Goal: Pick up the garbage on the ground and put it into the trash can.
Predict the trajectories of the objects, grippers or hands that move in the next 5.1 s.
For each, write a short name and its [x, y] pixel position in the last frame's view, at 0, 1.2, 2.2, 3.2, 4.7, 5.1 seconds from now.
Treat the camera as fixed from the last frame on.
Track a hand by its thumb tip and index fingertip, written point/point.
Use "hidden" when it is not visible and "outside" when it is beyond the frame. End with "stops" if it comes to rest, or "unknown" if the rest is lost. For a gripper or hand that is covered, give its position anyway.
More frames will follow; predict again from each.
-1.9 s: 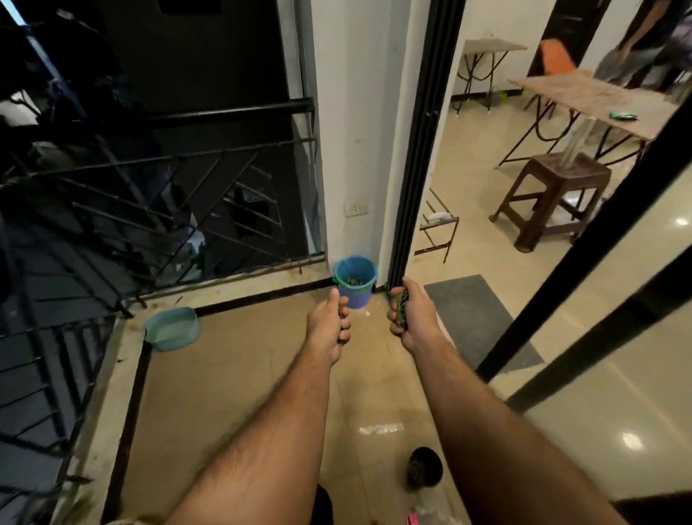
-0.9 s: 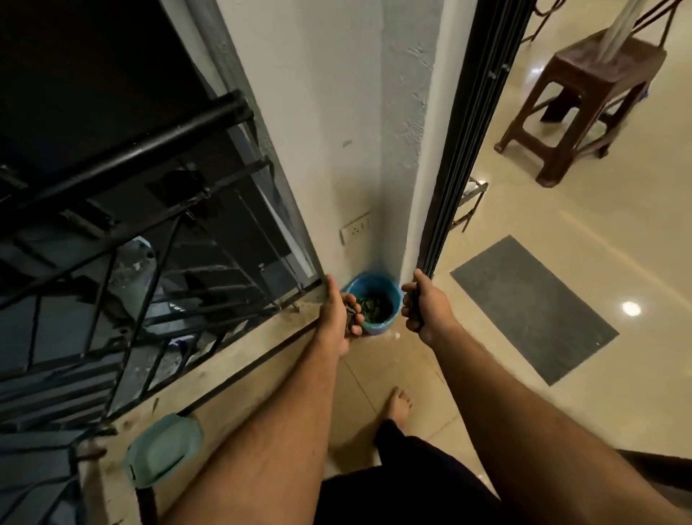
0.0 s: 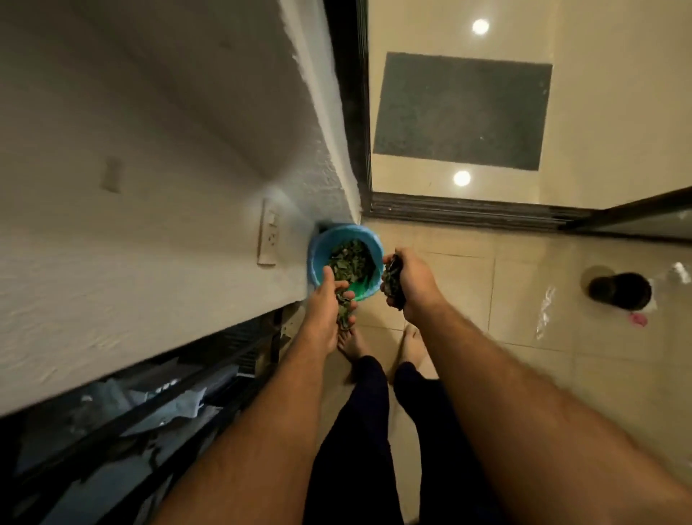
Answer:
left hand: [329, 269]/[351, 286] [349, 247]/[350, 254] unknown
right hand: [397, 252]/[382, 265] [405, 246]/[395, 253] unknown

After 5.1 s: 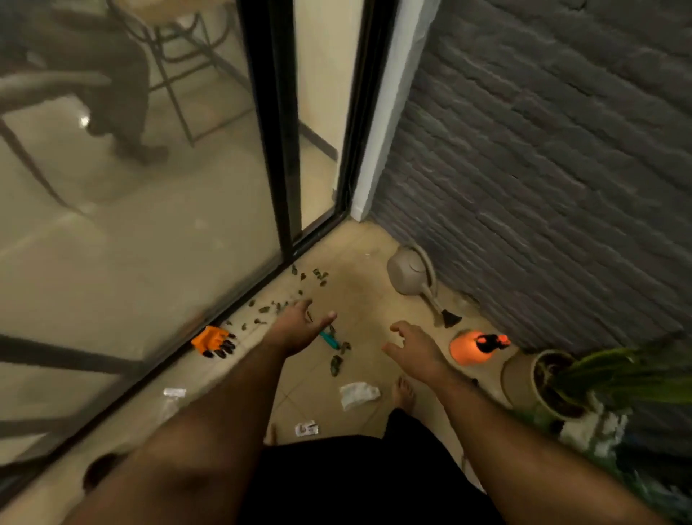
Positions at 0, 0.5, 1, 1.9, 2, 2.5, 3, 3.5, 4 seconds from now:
handful of green leaves: [335, 365] [335, 365] [335, 365] [337, 359] [336, 360] [306, 339] [302, 317] [328, 323] [327, 315]
handful of green leaves: [345, 347] [345, 347] [345, 347] [344, 347] [345, 346] [338, 337] [332, 329] [340, 313] [345, 301]
left hand: [336, 313]/[309, 300] [348, 308]/[323, 316] [338, 340]/[325, 341] [337, 363]/[330, 361] [333, 364]/[330, 362] [302, 342]/[305, 336] [302, 309]/[305, 316] [334, 324]/[329, 325] [332, 316]/[330, 317]
right hand: [383, 345]/[392, 329] [392, 304]/[391, 294] [358, 322]/[359, 314] [343, 348]/[342, 344] [345, 346]/[343, 344] [335, 313]/[328, 315] [326, 320]/[336, 321] [337, 309]/[340, 311] [342, 298]/[342, 297]

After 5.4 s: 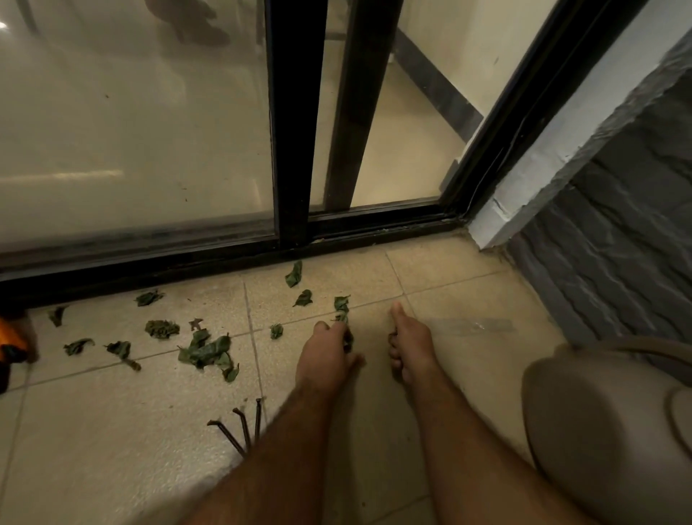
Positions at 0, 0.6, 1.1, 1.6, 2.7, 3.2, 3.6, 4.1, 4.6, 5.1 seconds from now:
handful of green leaves: [347, 341] [326, 332] [260, 325] [287, 329] [260, 319] [309, 292] [305, 324] hidden hidden hidden
handful of green leaves: hidden hidden [346, 316] [382, 348] [336, 314] [353, 342] [375, 349] hidden hidden hidden
left hand: [361, 350]/[351, 328] [333, 333]/[334, 326] [276, 313]/[274, 318] [291, 331]/[284, 321] [277, 308]/[279, 322] [317, 296]/[310, 294] [297, 287]/[310, 300] unknown
right hand: [392, 309]/[390, 327] [378, 314]/[376, 326] [341, 316]/[346, 322] [379, 332]/[371, 325] [328, 311]/[334, 316] [354, 310]/[344, 329] [382, 313]/[368, 333] unknown

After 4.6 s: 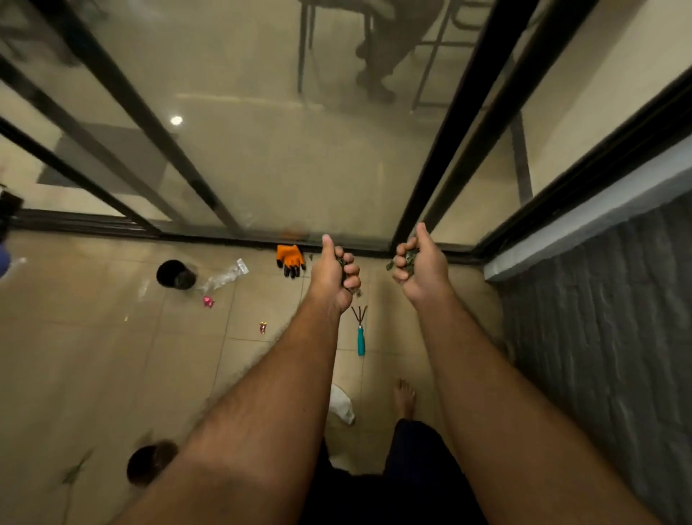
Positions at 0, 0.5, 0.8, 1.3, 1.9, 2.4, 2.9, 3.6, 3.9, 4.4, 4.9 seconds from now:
handful of green leaves: [344, 273] [257, 298] [74, 374] outside outside outside outside outside outside outside outside
handful of green leaves: [409, 261] [314, 254] [155, 291] outside outside outside outside outside outside outside outside
left hand: [328, 236]/[339, 254] [222, 272]/[243, 287] [19, 360]/[50, 370] outside outside outside outside outside outside outside outside
right hand: [416, 227]/[410, 246] [295, 221]/[304, 241] [118, 260]/[132, 281] outside outside outside outside outside outside outside outside

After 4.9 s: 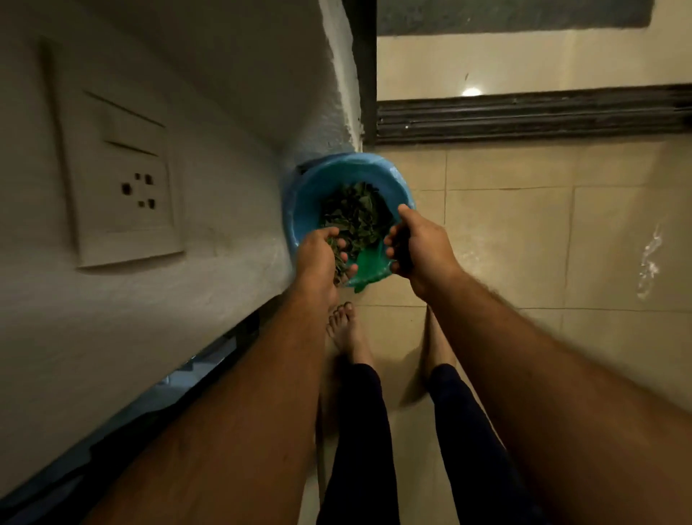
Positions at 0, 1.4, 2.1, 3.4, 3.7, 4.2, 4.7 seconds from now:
left hand: [332, 237]/[342, 233] [325, 166]/[334, 189] unknown
right hand: [400, 210]/[392, 231] [461, 162]/[414, 204] unknown

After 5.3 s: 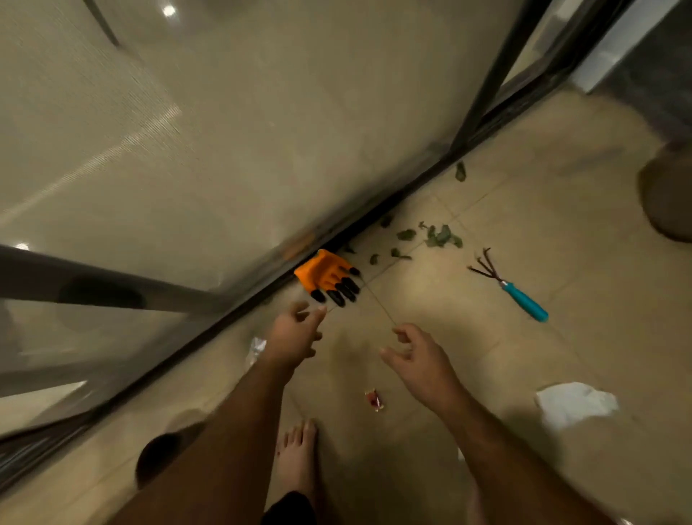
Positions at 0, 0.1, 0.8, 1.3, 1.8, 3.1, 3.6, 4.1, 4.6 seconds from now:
orange and black gardening glove: [328, 276] [328, 276] [340, 302] [364, 355] [378, 358] stops
small bunch of green leaf scraps: [398, 254] [398, 254] [398, 254] [398, 254] [378, 259] [385, 249] [384, 254] [396, 254] [418, 246]
small green leaf scrap: [349, 250] [349, 250] [349, 250] [349, 250] [349, 250] hidden hidden hidden [361, 268]
left hand: [322, 305]/[307, 303] [321, 295]/[302, 292] [329, 309]/[336, 304] [294, 322]/[305, 331] [352, 282]/[345, 269] [329, 262]/[330, 264] [326, 273]/[330, 275] [327, 267]/[331, 269] [363, 262]/[364, 258]
right hand: [379, 346]/[390, 326] [370, 330]/[380, 311] [338, 276]/[345, 262] [357, 351]/[362, 345] [373, 266]/[373, 262] [378, 252]/[380, 246] [371, 258]/[371, 263] [393, 250]/[389, 251] [420, 245]/[417, 245]

